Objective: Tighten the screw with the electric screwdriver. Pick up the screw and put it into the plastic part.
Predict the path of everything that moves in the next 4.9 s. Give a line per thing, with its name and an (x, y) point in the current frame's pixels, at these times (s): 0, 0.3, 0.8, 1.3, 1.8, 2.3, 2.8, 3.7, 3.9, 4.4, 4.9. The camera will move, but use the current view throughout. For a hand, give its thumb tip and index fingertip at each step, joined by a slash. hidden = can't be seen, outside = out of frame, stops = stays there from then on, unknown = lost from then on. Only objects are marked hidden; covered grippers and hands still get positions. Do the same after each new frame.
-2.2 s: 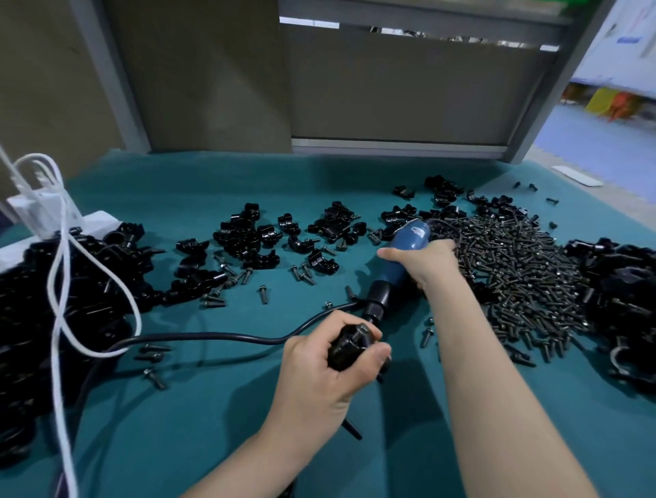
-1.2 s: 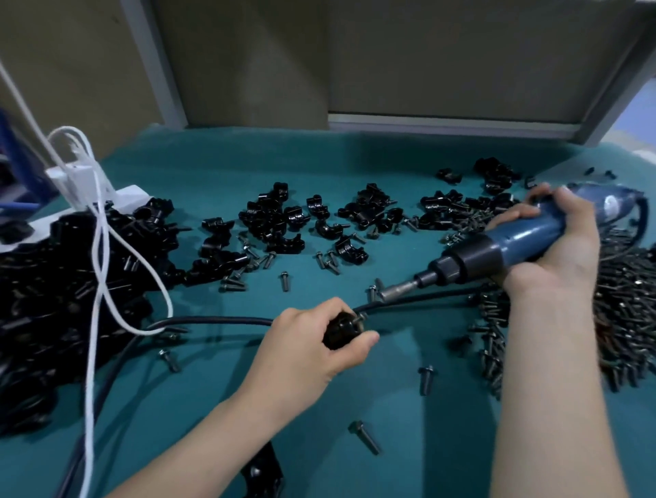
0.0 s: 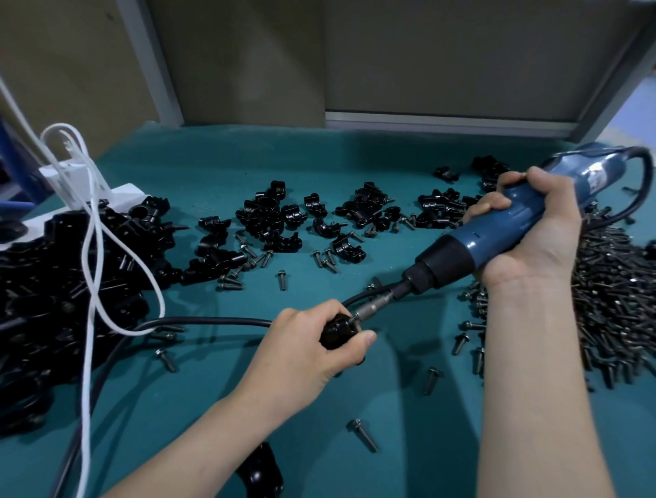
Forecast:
blue electric screwdriver: (497, 230) (496, 227) (491, 223) (491, 226) (480, 224) (476, 224) (475, 224) (524, 236) (456, 274) (419, 293) (419, 293)
black plastic clamp part: (338, 333) (337, 330) (329, 325) (333, 330) (328, 332) (328, 334) (327, 335) (323, 319) (329, 316) (324, 311) (323, 304)
left hand: (373, 336)/(353, 347) (371, 333)/(355, 335) (366, 320)/(347, 332) (374, 330)/(359, 333) (366, 335)/(355, 342) (363, 336)/(353, 345) (363, 337)/(357, 348) (346, 280)/(353, 315) (329, 275)/(359, 309) (304, 276)/(344, 295) (339, 307)/(357, 299)
right hand: (518, 170)/(522, 182) (516, 169)/(519, 180) (526, 159)/(526, 166) (542, 167)/(539, 168) (532, 161)/(531, 163) (522, 158)/(521, 163) (516, 159)/(516, 162) (571, 177)/(530, 197) (477, 197)/(449, 225) (477, 218)/(480, 243) (535, 263)/(535, 262)

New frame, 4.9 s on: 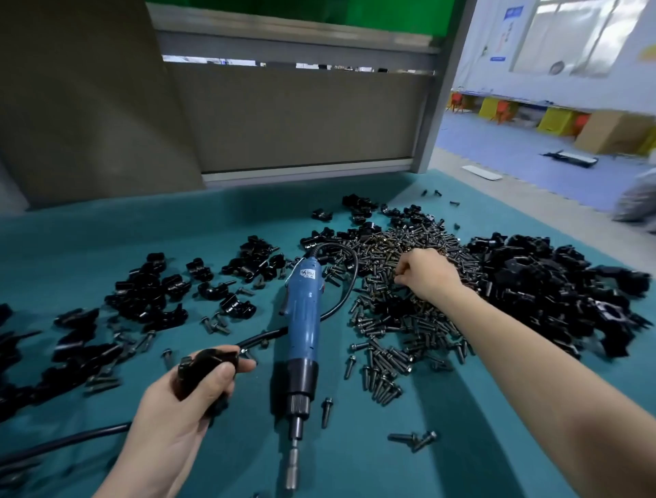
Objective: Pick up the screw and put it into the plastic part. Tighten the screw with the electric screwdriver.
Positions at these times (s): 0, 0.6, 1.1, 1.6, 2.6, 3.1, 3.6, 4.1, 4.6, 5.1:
blue electric screwdriver: (303, 334) (303, 334) (303, 334) (303, 334) (303, 334) (311, 319) (317, 263) (327, 270) (317, 267) (295, 267)
black plastic clamp part: (207, 374) (200, 367) (203, 373) (187, 397) (179, 401) (179, 406) (182, 401) (208, 404) (210, 405) (193, 410)
small metal screw: hidden hidden hidden (210, 350) (185, 371) (191, 375) (195, 374) (228, 382) (230, 392) hidden
left hand: (225, 372)/(242, 358) (225, 378)/(236, 353) (220, 362)/(239, 357) (184, 339)/(211, 360) (186, 349)/(202, 377) (187, 351)/(198, 376) (189, 346)/(200, 371) (216, 345)/(228, 383) (217, 344)/(236, 371) (215, 355)/(231, 383)
right hand: (399, 276)/(399, 275) (405, 262)/(398, 260) (395, 273)/(391, 271) (212, 346)/(217, 335) (191, 365)/(176, 365) (289, 294)/(316, 288) (340, 208)/(321, 204) (347, 217)/(333, 217) (333, 215)/(325, 214) (322, 218)/(316, 201)

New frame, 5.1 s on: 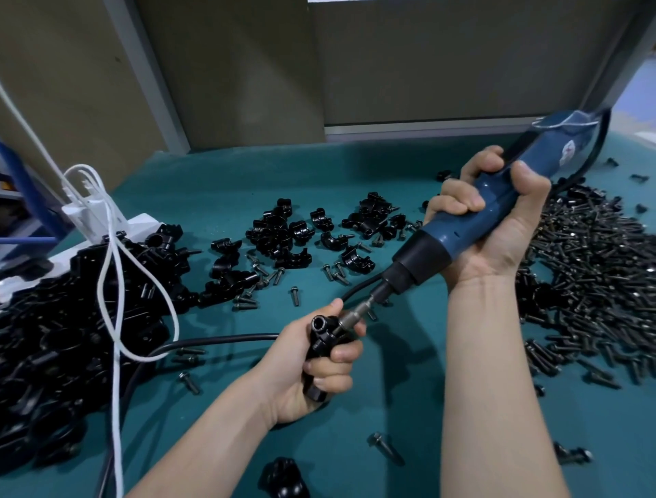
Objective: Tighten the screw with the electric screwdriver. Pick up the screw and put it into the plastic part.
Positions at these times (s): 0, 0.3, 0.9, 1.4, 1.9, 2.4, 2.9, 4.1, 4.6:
blue electric screwdriver: (463, 224) (463, 225) (473, 221) (493, 234) (518, 249) (506, 244) (501, 247) (523, 259) (418, 266)
black plastic clamp part: (323, 347) (322, 347) (328, 350) (334, 356) (348, 350) (348, 348) (354, 354) (331, 347) (321, 314)
left hand: (344, 301)/(360, 332) (344, 303)/(358, 333) (348, 306)/(360, 338) (356, 299)/(377, 331) (367, 319)/(368, 318) (358, 346)/(380, 319) (369, 364)/(399, 345) (354, 314)/(366, 321) (344, 301)/(334, 300)
right hand: (510, 168)/(487, 151) (512, 170)/(489, 152) (518, 167)/(492, 151) (544, 172)/(520, 148) (573, 205)/(561, 191) (563, 201)/(540, 180) (554, 199)/(533, 180) (571, 219)/(541, 208) (417, 216)/(422, 233)

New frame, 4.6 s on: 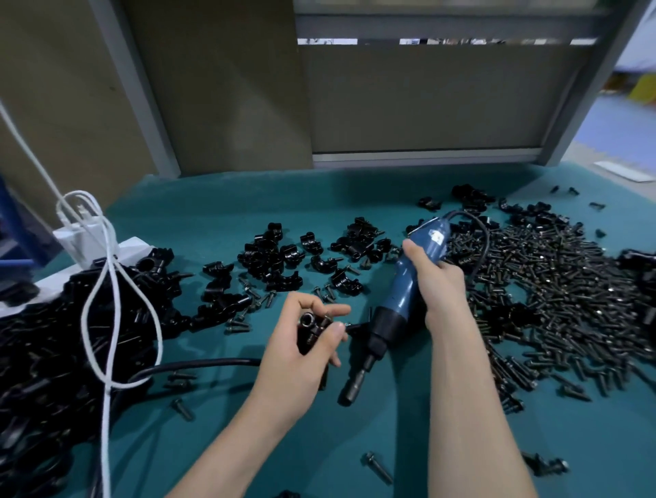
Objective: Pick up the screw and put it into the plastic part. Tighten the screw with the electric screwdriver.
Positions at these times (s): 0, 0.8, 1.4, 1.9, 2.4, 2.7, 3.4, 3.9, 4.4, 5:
blue electric screwdriver: (404, 287) (400, 297) (400, 297) (400, 297) (400, 297) (400, 301) (396, 303) (433, 245) (433, 278) (429, 280)
black plastic clamp part: (315, 336) (321, 339) (326, 342) (325, 343) (326, 345) (312, 328) (308, 336) (300, 348) (341, 415) (375, 469)
left hand: (336, 323)/(327, 322) (335, 343)/(334, 306) (333, 351)/(340, 313) (319, 300)/(335, 335) (315, 299)/(331, 329) (328, 304)/(330, 306) (304, 288)/(325, 323) (299, 297)/(311, 326) (343, 346)/(339, 326) outside/(413, 420)
right hand: (401, 241)/(406, 257) (318, 311)/(353, 348) (324, 307)/(349, 341) (327, 310)/(358, 343) (323, 313)/(359, 346) (384, 276)/(418, 289) (375, 277)/(408, 286) (443, 190)/(424, 190) (461, 230)/(432, 234) (457, 235)/(431, 239)

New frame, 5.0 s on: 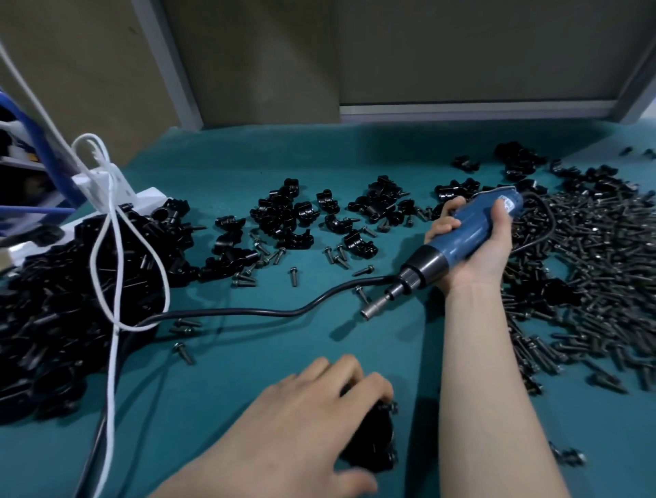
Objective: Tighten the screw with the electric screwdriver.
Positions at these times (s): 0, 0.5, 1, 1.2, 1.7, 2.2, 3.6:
blue electric screwdriver: (452, 246) (459, 248) (458, 246) (461, 245) (466, 243) (473, 241) (471, 240)
black plastic clamp part: (367, 433) (331, 300) (332, 298) (336, 301) (331, 299) (337, 305) (340, 309)
left hand: (402, 478)/(409, 391) (334, 264)/(343, 298) (325, 257)/(346, 278) (324, 254)/(346, 283) (323, 248)/(347, 286) (355, 266)/(349, 295) (352, 263)/(356, 306)
right hand: (491, 196)/(460, 201) (494, 200)/(471, 204) (490, 206)/(476, 205) (491, 206)/(480, 202) (508, 203)/(494, 196) (518, 195)/(508, 180) (503, 199)/(492, 194)

